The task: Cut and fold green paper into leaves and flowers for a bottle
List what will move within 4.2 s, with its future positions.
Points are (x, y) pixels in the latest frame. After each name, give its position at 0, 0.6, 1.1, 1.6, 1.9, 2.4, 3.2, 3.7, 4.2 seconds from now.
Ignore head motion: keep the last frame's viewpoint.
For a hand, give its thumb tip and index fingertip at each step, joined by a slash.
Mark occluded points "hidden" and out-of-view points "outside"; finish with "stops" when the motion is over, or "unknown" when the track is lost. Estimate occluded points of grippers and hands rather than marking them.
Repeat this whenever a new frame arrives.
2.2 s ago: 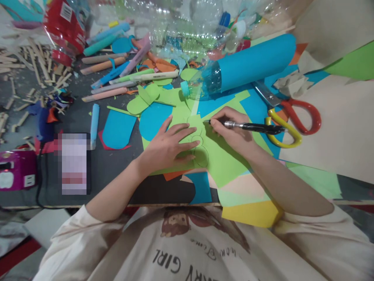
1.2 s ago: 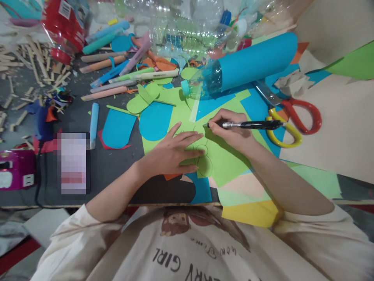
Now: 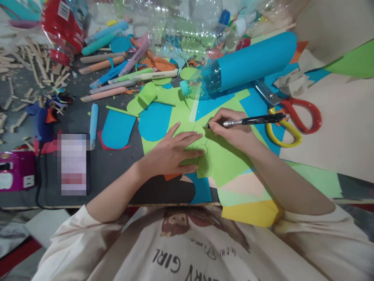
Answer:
black pen: (247, 121) (249, 119) (248, 116) (249, 116) (250, 117) (252, 117) (242, 128) (247, 115) (218, 139)
green paper piece with drawn petals: (202, 146) (202, 146) (202, 146) (202, 146) (202, 146) (202, 146) (198, 146) (200, 137) (170, 119)
left hand: (198, 167)/(201, 155) (198, 166)/(201, 156) (197, 167)/(202, 155) (198, 167)/(201, 155) (198, 166)/(202, 155) (197, 165)/(201, 155) (193, 150)/(204, 138) (201, 154)/(187, 147) (187, 132)/(178, 128)
right hand: (209, 125)/(215, 129) (211, 127)/(218, 131) (211, 129)/(218, 132) (212, 129)/(219, 134) (213, 129)/(219, 133) (210, 121)/(210, 127) (208, 121)/(207, 111) (215, 108)/(215, 96) (210, 122)/(198, 112)

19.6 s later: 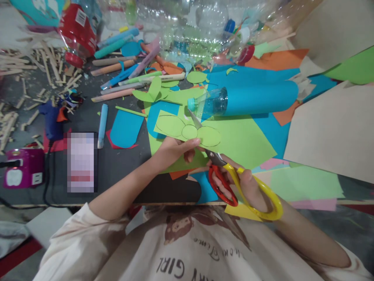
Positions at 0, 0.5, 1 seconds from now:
left hand: (204, 140)/(190, 161) (205, 139)/(191, 159) (201, 134)/(185, 152)

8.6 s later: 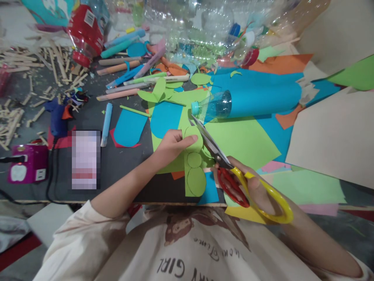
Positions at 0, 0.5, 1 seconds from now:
green paper piece with drawn petals: (194, 160) (187, 157) (184, 146)
left hand: (201, 137)/(184, 149) (204, 137)/(191, 149) (198, 129)/(192, 137)

